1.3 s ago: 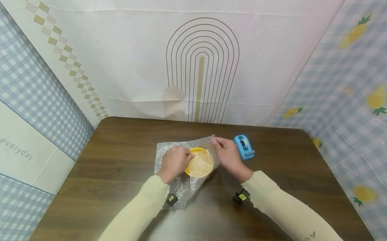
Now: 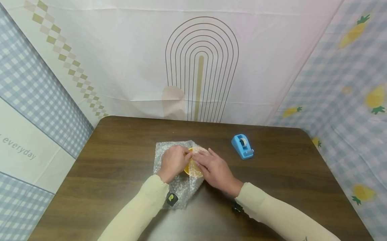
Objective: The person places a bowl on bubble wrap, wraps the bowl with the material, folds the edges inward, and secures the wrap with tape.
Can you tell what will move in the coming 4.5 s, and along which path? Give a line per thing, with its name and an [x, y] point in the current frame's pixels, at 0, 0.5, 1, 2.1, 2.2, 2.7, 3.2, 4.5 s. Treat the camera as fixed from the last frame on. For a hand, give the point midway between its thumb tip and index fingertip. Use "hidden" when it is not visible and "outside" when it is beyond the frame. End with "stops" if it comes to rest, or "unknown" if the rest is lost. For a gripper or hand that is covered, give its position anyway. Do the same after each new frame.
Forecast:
clear bubble wrap sheet: [183, 171] [182, 171] [180, 173] [179, 173] [179, 174] [177, 174] [175, 174] [183, 173]
left hand: [193, 155] [192, 157] [192, 157] [194, 155] [194, 154] [170, 140] [158, 143] [183, 142]
right hand: [194, 160] [195, 163] [194, 165] [197, 173] stops

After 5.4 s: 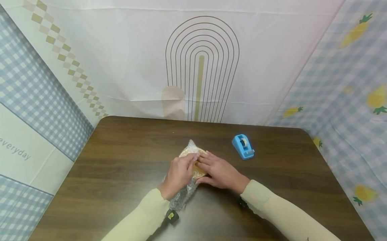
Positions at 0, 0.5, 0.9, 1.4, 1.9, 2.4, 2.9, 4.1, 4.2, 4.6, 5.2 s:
clear bubble wrap sheet: [187, 171] [188, 171] [188, 171] [187, 170] [187, 170] [187, 170] [187, 173] [182, 176] [182, 177] [182, 178] [187, 172]
left hand: [199, 157] [201, 157] [202, 158] [198, 156] [196, 155] [195, 155] [187, 156] [170, 170] [169, 173] [167, 187] [171, 177]

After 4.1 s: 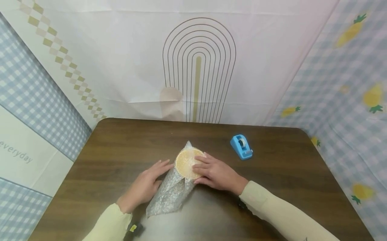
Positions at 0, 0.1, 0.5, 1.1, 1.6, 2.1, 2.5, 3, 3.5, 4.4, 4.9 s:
clear bubble wrap sheet: [180, 177] [180, 178] [180, 178] [185, 173] [187, 170] [189, 166] [189, 165] [190, 165] stops
left hand: [169, 171] [168, 174] [165, 189] [169, 178] [177, 169] [183, 158] [184, 155] [186, 152] stops

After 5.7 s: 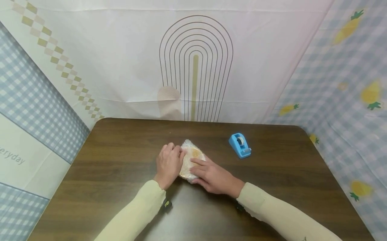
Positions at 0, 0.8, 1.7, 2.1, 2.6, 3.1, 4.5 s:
piece of clear tape: hidden hidden hidden hidden hidden [246, 144] [247, 164]
left hand: [185, 153] [190, 177] [189, 177] [188, 177] [188, 177] [189, 175] [193, 171]
right hand: [192, 178] [192, 175] [206, 163] [233, 145] [244, 142] [249, 143] [248, 163]

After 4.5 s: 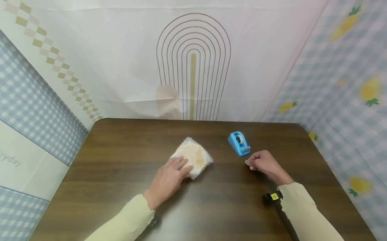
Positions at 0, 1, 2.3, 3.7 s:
piece of clear tape: [247, 162] [194, 145] [198, 146] [200, 146]
right hand: [247, 162] [195, 145] [201, 147] [203, 146]

